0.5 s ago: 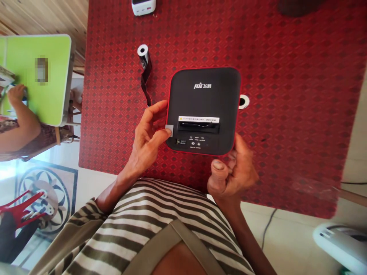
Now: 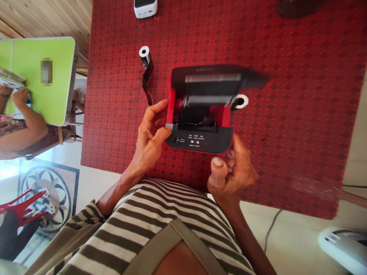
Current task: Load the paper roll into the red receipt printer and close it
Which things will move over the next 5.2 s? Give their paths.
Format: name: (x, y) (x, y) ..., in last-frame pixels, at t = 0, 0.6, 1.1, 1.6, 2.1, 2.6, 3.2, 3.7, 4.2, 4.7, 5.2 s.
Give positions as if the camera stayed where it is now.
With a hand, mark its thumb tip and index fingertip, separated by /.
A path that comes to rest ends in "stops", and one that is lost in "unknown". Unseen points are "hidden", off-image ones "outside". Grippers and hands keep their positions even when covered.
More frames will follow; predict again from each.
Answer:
red and black receipt printer: (202, 113) (199, 106) stops
black paper roll with narrow core: (194, 115) (194, 115) (196, 110) (199, 107) (274, 131) (229, 137) (233, 136) hidden hidden hidden hidden
black paper roll with wide core: (240, 102) (240, 102) (240, 102) (240, 102) (240, 102) (240, 102) (261, 100) (257, 138) (195, 121) (188, 107) (188, 108)
left hand: (172, 128)/(168, 102) (178, 152)/(167, 104) (188, 167)/(159, 102) (190, 171)/(166, 104) (186, 166)/(167, 103) (186, 165)/(167, 103) (192, 162)/(168, 102) (191, 160)/(167, 104) (197, 168)/(169, 105) (188, 176)/(164, 106) (181, 168)/(170, 109)
right hand: (211, 157)/(224, 130) (224, 118)/(211, 110) (194, 112)/(188, 114) (197, 109)/(189, 106) (254, 134)/(269, 122) (222, 144)/(223, 129) (235, 106)/(249, 99) (250, 150)/(225, 129) (208, 134)/(211, 109) (200, 113)/(192, 109) (197, 109)/(190, 112)

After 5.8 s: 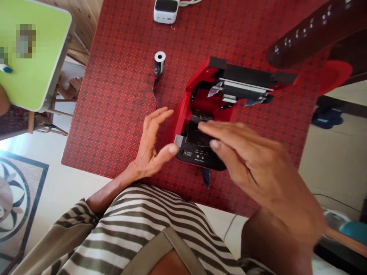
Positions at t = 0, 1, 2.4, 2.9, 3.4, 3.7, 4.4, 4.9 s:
red and black receipt printer: (209, 122) (211, 126) (209, 129) (206, 131) (207, 125) stops
black paper roll with wide core: (200, 124) hidden hidden hidden (199, 125) (199, 125) (200, 119) (339, 135)
left hand: (175, 157)/(175, 112) (183, 129)/(179, 94) (183, 138)/(179, 113) (180, 137)/(177, 115) (180, 137)/(175, 116) (180, 142)/(176, 117) (181, 143)/(179, 118) (178, 141)/(176, 117)
right hand: (210, 142)/(188, 128) (208, 155)/(191, 148) (201, 166)/(248, 139) (203, 166)/(248, 142) (219, 164)/(252, 141) (212, 129)/(197, 123) (200, 120)/(192, 119) (300, 130)/(320, 120)

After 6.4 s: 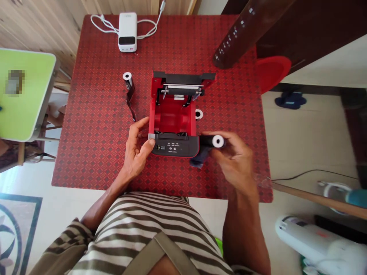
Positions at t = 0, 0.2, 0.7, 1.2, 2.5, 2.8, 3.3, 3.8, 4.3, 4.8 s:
black paper roll with narrow core: (212, 141) (244, 139) (187, 117) (174, 122) (168, 125) (170, 124) (170, 126) (170, 125) (171, 125) hidden
left hand: (152, 139)/(148, 119) (153, 139)/(149, 119) (155, 142)/(152, 121) (157, 143)/(153, 121) (155, 142)/(153, 121) (148, 131)/(148, 112) (150, 58)/(157, 69) (144, 79)/(143, 79) (151, 60)/(154, 90) (158, 125)/(150, 102)
right hand: (204, 145)/(204, 136) (239, 149)/(225, 135) (181, 131)/(181, 114) (175, 123)/(166, 125) (175, 136)/(166, 141) (178, 131)/(169, 141) (183, 131)/(167, 132) (177, 126)/(179, 142) (185, 138)/(174, 139) (188, 145)/(173, 140)

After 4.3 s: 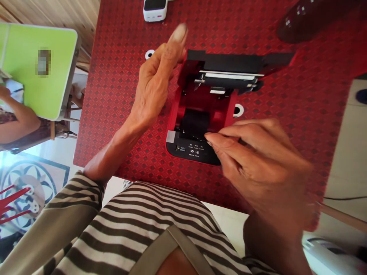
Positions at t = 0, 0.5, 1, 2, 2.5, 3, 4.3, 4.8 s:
red and black receipt printer: (203, 113) (206, 119) (204, 121) (204, 121) (205, 121) (201, 113) stops
black paper roll with narrow core: (196, 122) hidden hidden hidden hidden (195, 124) (320, 135) (228, 143)
left hand: (184, 28)/(182, 74) (180, 121)/(173, 90) (178, 126)/(176, 97) (174, 136)/(173, 112) (175, 133)/(173, 110) (173, 137)/(172, 111) stops
right hand: (212, 140)/(198, 140) (215, 149)/(196, 141) (214, 153)/(227, 120) (205, 164)/(239, 140) (210, 164)/(239, 141) (240, 148)/(245, 131) (219, 152)/(227, 132) (219, 144)/(226, 140)

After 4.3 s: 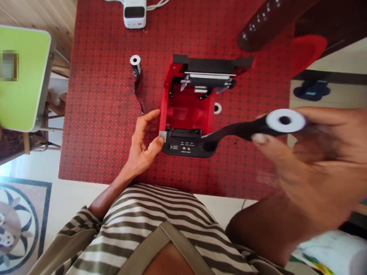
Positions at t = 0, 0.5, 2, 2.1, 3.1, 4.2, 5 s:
black paper roll with narrow core: (281, 124) (212, 138) hidden hidden hidden hidden hidden
black paper roll with wide core: (217, 108) (217, 108) (236, 154) (221, 153) (186, 112) (183, 121) hidden
left hand: (163, 137)/(160, 112) (163, 136)/(161, 111) (193, 196)/(181, 120) (189, 213)/(187, 130) (174, 153)/(166, 137) (161, 133)/(158, 124) (200, 91)/(173, 98)
right hand: (207, 147)/(212, 128) (205, 140)/(211, 135) (244, 153)/(196, 134) (229, 149)/(183, 133) (188, 118)/(179, 112) (203, 120)/(174, 114) (199, 145)/(177, 141)

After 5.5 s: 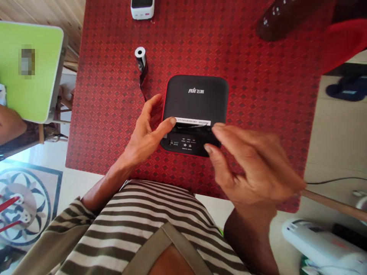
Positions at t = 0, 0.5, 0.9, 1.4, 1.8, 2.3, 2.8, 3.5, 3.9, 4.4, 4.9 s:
red and black receipt printer: (195, 115) (197, 114) (196, 115) (197, 115) (194, 113) (193, 108) stops
black paper roll with wide core: hidden hidden hidden hidden (189, 116) (189, 116) (189, 115) (312, 91) (284, 92) (229, 109) (228, 110)
left hand: (177, 118)/(166, 96) (180, 116)/(168, 98) (168, 129)/(165, 106) (169, 128)/(166, 106) (169, 128)/(166, 107) (159, 129)/(165, 109) (156, 128)/(166, 110) (156, 126)/(164, 109) stops
right hand: (207, 144)/(200, 119) (206, 144)/(214, 111) (208, 151)/(231, 124) (203, 151)/(228, 123) (203, 151)/(230, 124) (199, 112)/(185, 110) (185, 115)/(181, 116) (269, 104)/(283, 82) (263, 93)/(282, 93) (213, 116)/(226, 104) (208, 141)/(214, 130)

